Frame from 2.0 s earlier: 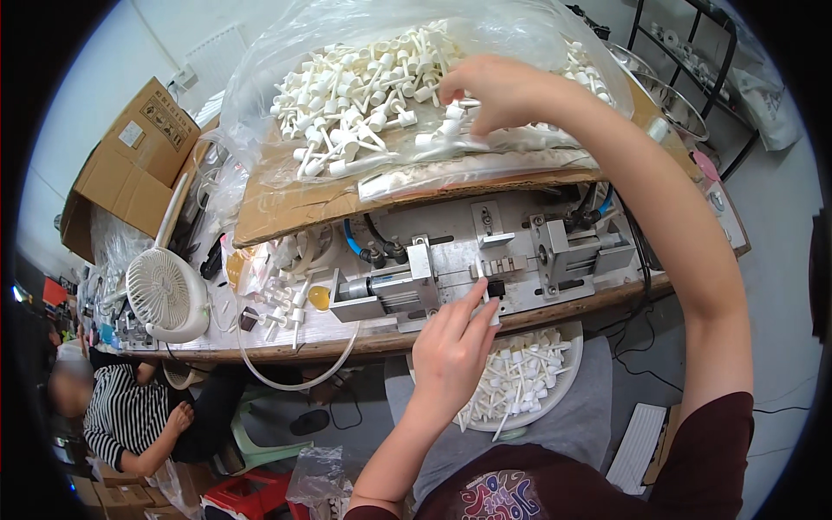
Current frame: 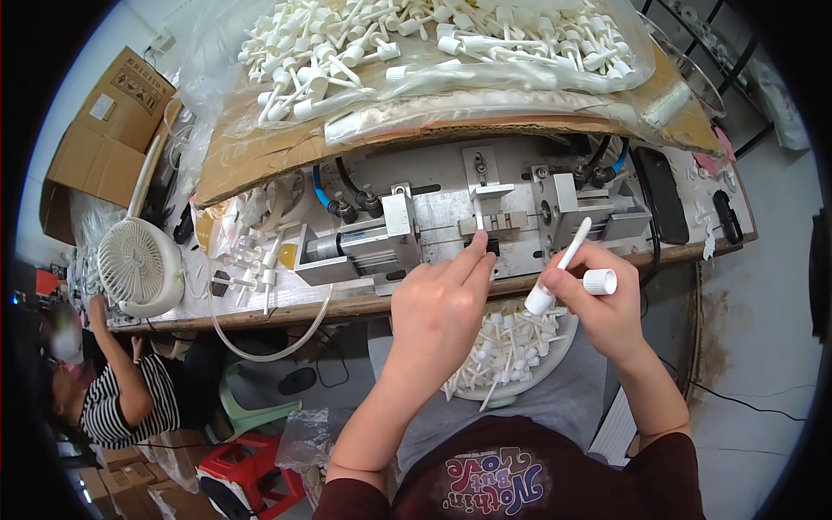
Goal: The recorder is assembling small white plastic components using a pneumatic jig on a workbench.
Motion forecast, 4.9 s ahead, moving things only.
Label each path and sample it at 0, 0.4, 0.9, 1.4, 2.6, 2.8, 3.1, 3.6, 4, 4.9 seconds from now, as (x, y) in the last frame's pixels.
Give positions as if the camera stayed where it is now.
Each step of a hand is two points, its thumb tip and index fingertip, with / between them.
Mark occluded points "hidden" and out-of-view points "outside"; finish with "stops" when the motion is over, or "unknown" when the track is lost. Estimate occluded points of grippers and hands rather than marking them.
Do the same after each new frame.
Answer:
white plastic applicator cap: (556, 270) (572, 267) (545, 292) (536, 316) (516, 327) (526, 310) (482, 252) (475, 216) (480, 233) hidden
white plastic applicator cap: (597, 281) (612, 270) (583, 296) (570, 321) (550, 326) (557, 305) (568, 279) (561, 282) (521, 249) (476, 215)
left hand: (483, 282)/(487, 260) (507, 298)/(500, 273) unknown
right hand: (543, 275)/(551, 282) (565, 253)/(569, 277) (545, 279)/(550, 302) (532, 305)/(541, 326) (504, 325)/(504, 329) (513, 302)/(508, 313) (567, 261)/(541, 260) (564, 315)/(561, 260) (522, 296)/(528, 268) (493, 283)/(496, 269)

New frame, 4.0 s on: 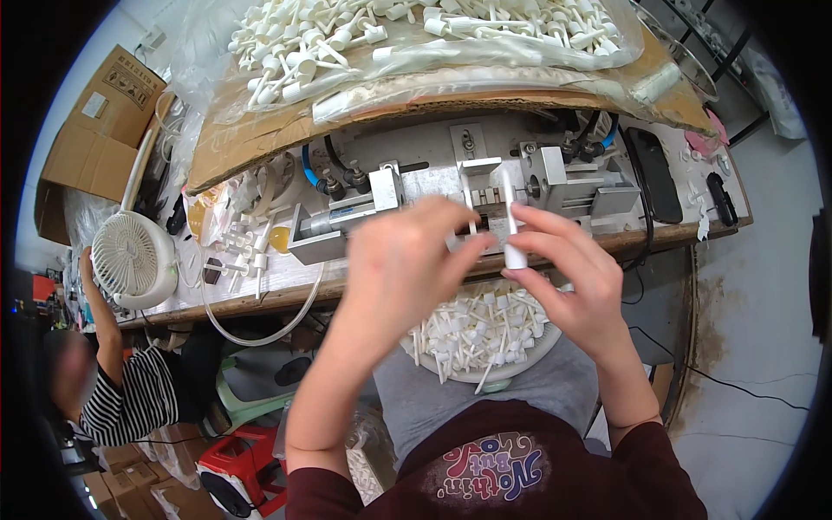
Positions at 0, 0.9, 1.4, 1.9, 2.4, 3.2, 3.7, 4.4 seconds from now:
white plastic applicator cap: (511, 224) (465, 192) hidden hidden hidden hidden hidden hidden
white plastic applicator cap: hidden (420, 22) (434, 167) (468, 205) (468, 191) hidden hidden hidden
white plastic applicator cap: hidden hidden hidden (414, 24) (437, 16) (529, 205) (557, 257) (472, 225)
white plastic applicator cap: hidden hidden hidden (422, 40) (455, 25) (556, 248) (585, 293) (577, 294)
left hand: (473, 234)/(462, 216) (403, 42)/(391, 29) (466, 214)/(439, 173) (479, 271)/(481, 242) (476, 261)/(479, 234) (483, 260)/(476, 223) (473, 259)/(476, 232) (479, 268)/(478, 241)
right hand: (513, 272)/(519, 242) (484, 259)/(487, 245) (465, 23)/(469, 2) (449, 41)/(439, 20) (456, 8)/(436, 1) (494, 210)/(479, 186) (541, 237)/(532, 202) (526, 239)/(532, 201)

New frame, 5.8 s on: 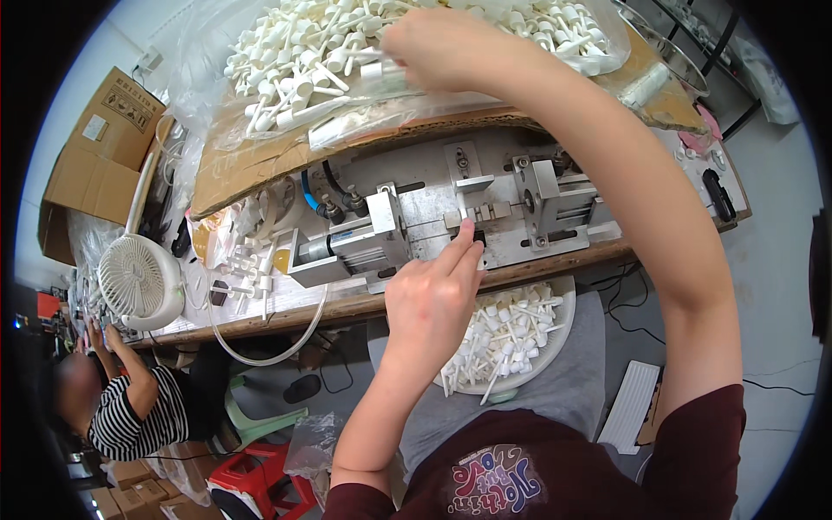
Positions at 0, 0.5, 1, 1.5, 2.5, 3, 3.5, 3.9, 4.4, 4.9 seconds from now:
white plastic applicator cap: (380, 71) (485, 253) (455, 208) (466, 233) hidden hidden hidden hidden hidden hidden
white plastic applicator cap: hidden (501, 295) (549, 198) (540, 217) (464, 242) hidden hidden hidden hidden hidden
white plastic applicator cap: hidden hidden hidden hidden (406, 136) (452, 245) (459, 206) (467, 249) hidden hidden
white plastic applicator cap: hidden hidden hidden hidden hidden hidden (459, 25) (489, 156) (457, 230) (459, 210)
left hand: (477, 274)/(476, 248) (477, 293)/(466, 236) (476, 275)/(471, 256) (460, 143)/(451, 122) (437, 186)/(427, 139) (462, 291)/(465, 260) (473, 277)/(473, 251) (492, 260)/(476, 215) (467, 279)/(467, 251) (473, 277)/(472, 251)
right hand: (420, 62)/(401, 54) (519, 243)/(502, 216) (539, 226)/(529, 176) (541, 264)/(532, 226) (517, 125)/(511, 107) (503, 54)/(480, 35) (475, 39)/(477, 34) (481, 189)/(460, 171) (518, 56)/(482, 43) (496, 52)/(490, 39)

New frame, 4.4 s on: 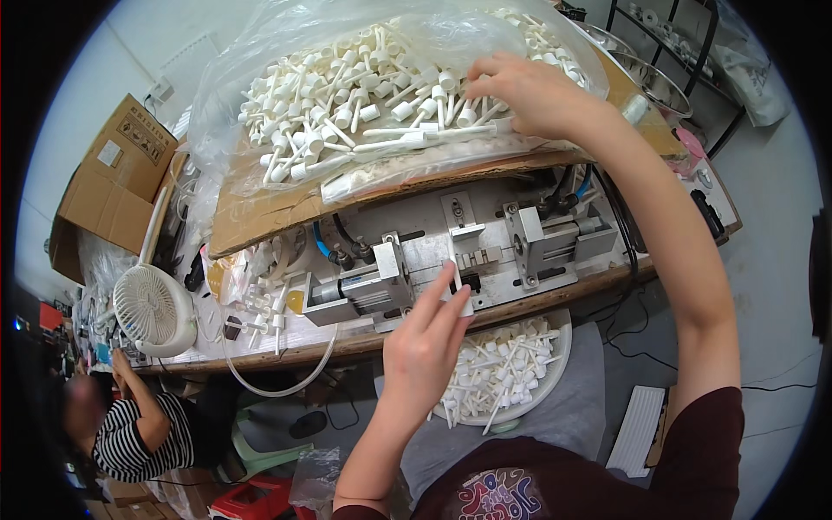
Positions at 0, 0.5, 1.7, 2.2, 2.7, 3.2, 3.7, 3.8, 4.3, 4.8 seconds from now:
white plastic applicator cap: (456, 273) (458, 254) hidden hidden hidden hidden hidden hidden hidden hidden
white plastic applicator cap: hidden hidden (538, 281) (531, 296) (457, 261) (460, 272) hidden hidden hidden hidden
white plastic applicator cap: hidden hidden (530, 266) (539, 287) (527, 271) (524, 294) (458, 260) (458, 255) (457, 255) (462, 281)
white plastic applicator cap: hidden (474, 99) (561, 235) (554, 255) (549, 255) (539, 264) (560, 234) (565, 246) (510, 279) (484, 291)
left hand: (467, 317)/(465, 292) (472, 315)/(471, 291) (474, 317)/(471, 295) (492, 329)/(485, 298) (469, 316)/(469, 294) (498, 336)/(495, 293) (471, 317)/(467, 295) (473, 314)/(470, 293) (476, 315)/(472, 290) (432, 134)/(412, 122)
right hand: (508, 108)/(475, 98) (489, 105)/(482, 93) (538, 245)/(538, 243) (516, 273)/(528, 269) (533, 269)/(523, 254) (531, 274)/(519, 271) (566, 239)/(533, 214) (588, 244)/(537, 219) (516, 320)/(517, 291) (499, 333)/(497, 310)

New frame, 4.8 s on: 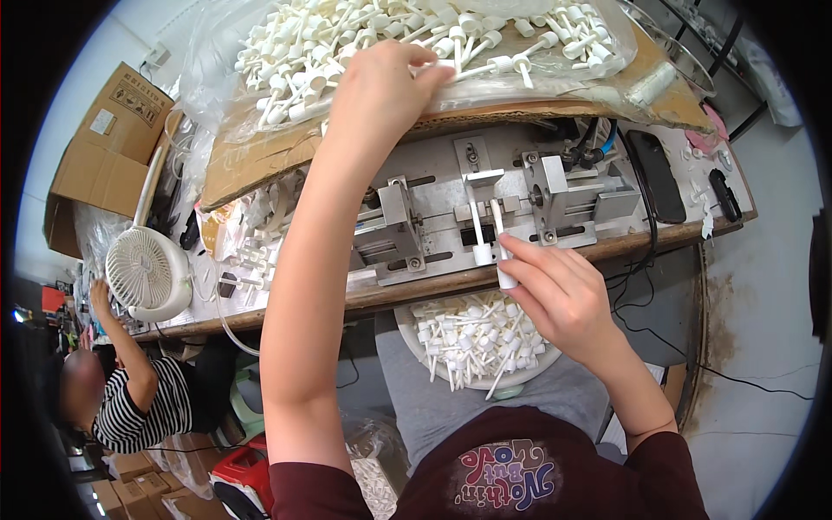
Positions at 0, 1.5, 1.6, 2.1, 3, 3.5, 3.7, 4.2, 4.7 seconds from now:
white plastic applicator cap: (501, 244) (474, 203) (474, 207) hidden hidden hidden hidden hidden hidden
white plastic applicator cap: (429, 66) (443, 131) (442, 145) (475, 209) (478, 237) hidden hidden hidden hidden
white plastic applicator cap: hidden hidden hidden hidden (534, 55) (488, 231) (473, 228) (476, 215) hidden
white plastic applicator cap: hidden hidden hidden hidden hidden (534, 179) (561, 165) (515, 226) (473, 230)
left hand: (450, 72)/(427, 60) (446, 179)/(445, 132) (448, 195)/(448, 149) (483, 269)/(488, 243) (494, 251)/(485, 207) (486, 276)/(485, 234) (481, 278)/(480, 250) (511, 275)/(508, 241) (480, 276)/(480, 248)
right hand: (515, 292)/(515, 266) (492, 264)/(487, 246) (492, 260)/(488, 239) (490, 71)/(500, 55) (557, 78)/(551, 46) (544, 218)/(540, 181) (566, 206)/(561, 178) (523, 268)/(518, 253) (500, 43)/(492, 33)

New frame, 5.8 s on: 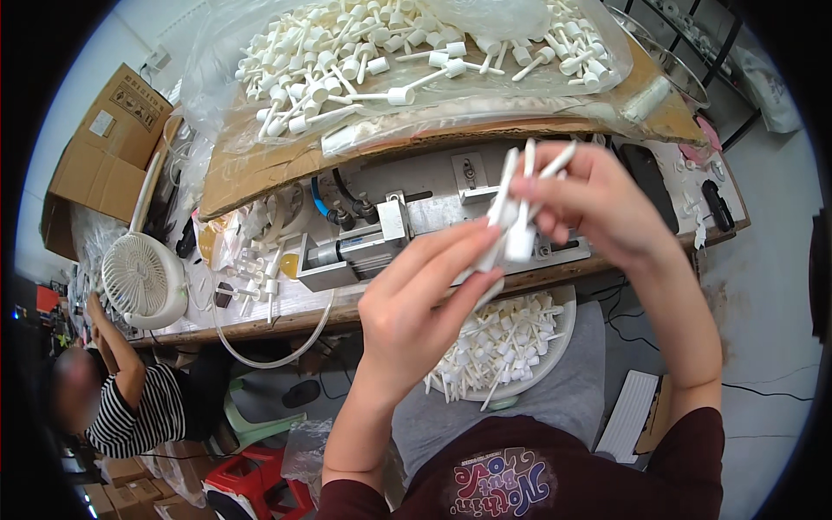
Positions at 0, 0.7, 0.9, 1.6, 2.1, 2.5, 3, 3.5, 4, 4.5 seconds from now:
white plastic applicator cap: (498, 208) (469, 218) (471, 234) hidden hidden hidden hidden hidden hidden hidden
white plastic applicator cap: hidden (539, 276) (536, 277) (469, 220) (469, 245) hidden hidden hidden hidden hidden
white plastic applicator cap: (524, 212) (540, 280) (534, 287) (521, 285) (487, 267) (469, 219) (480, 237) hidden hidden hidden
white plastic applicator cap: (536, 185) (554, 280) (552, 281) (553, 260) (546, 248) (550, 267) (463, 235) (469, 217) (477, 253) hidden
white plastic applicator cap: hidden hidden hidden hidden hidden hidden hidden hidden (470, 44) (480, 255)
bunch of white plastic applicator caps: hidden hidden hidden hidden hidden hidden hidden (440, 58) (497, 50) (551, 232)
left hand: (480, 271)/(483, 223) (481, 283)/(480, 256) (502, 307)/(507, 274) (481, 282)/(483, 256) (493, 319)/(495, 285) (481, 283)/(482, 256) (474, 291)/(473, 256) (481, 282)/(480, 257) (494, 272)/(481, 226) (485, 300)/(485, 271)
right hand: (523, 178)/(512, 184) (539, 257)/(544, 266) (532, 259)/(539, 269) (551, 262)/(545, 252) (557, 230)/(535, 229) (561, 240)/(541, 243) (464, 135)/(465, 136) (464, 73)/(457, 65) (477, 77)/(488, 87) (524, 253)/(510, 262)

